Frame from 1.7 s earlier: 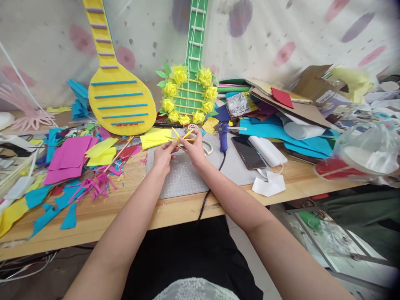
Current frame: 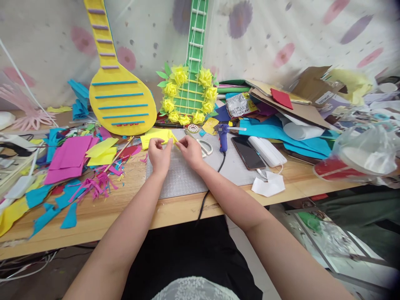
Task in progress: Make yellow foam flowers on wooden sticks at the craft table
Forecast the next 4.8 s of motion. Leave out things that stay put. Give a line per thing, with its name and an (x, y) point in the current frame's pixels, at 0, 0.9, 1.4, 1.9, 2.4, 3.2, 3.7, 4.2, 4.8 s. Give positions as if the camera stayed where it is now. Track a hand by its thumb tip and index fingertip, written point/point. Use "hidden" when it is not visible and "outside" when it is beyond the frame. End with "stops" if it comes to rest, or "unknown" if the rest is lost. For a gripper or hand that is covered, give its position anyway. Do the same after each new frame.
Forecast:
yellow foam flower on a thin stick: (173, 139) (175, 143) (175, 144) (175, 147) (176, 146) (176, 146) (178, 146) (178, 148) (177, 151)
left hand: (172, 140)/(165, 142) (174, 143)/(172, 146) (175, 146)/(172, 147) (174, 144)/(172, 143) (172, 149)/(172, 148) (174, 148)/(175, 144) (175, 149)/(174, 149) stops
right hand: (176, 143)/(178, 145) (177, 144)/(179, 146) (179, 145)/(179, 146) (180, 146)/(179, 147) (180, 148)/(180, 148) (180, 147)/(180, 148) (181, 148)/(184, 147) (180, 148)/(182, 148) (180, 151)/(181, 150)

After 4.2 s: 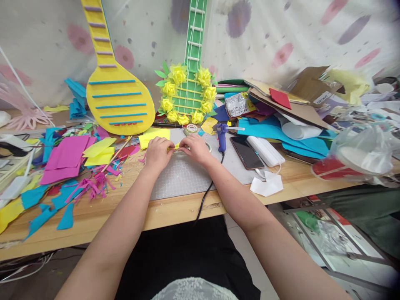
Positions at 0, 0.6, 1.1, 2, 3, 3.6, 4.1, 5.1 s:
left hand: (174, 149)/(174, 150) (175, 151)/(174, 150) (174, 151)/(174, 149) (174, 143)/(172, 144) (174, 146)/(170, 144) (171, 148)/(166, 146) (168, 147)/(160, 141) (171, 147)/(170, 145)

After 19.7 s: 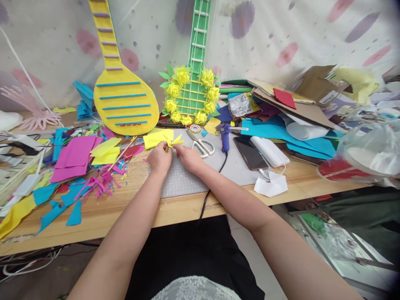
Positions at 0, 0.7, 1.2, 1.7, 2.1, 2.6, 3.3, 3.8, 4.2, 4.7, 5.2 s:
left hand: (169, 148)/(168, 145) (169, 148)/(169, 145) (169, 148)/(169, 145) (170, 147)/(170, 147) (170, 148)/(170, 147) (172, 147)/(171, 149) (170, 146)/(169, 148) (170, 147)/(169, 148) (163, 148)/(165, 145) (160, 143)/(162, 137) (180, 153)/(174, 152)
right hand: (180, 153)/(172, 148) (178, 151)/(173, 148) (178, 152)/(175, 147) (177, 151)/(175, 148) (177, 151)/(175, 148) (179, 151)/(175, 147) (180, 151)/(176, 146) (179, 151)/(175, 148) (183, 148)/(183, 146) (182, 149)/(183, 147) (184, 148)/(186, 149)

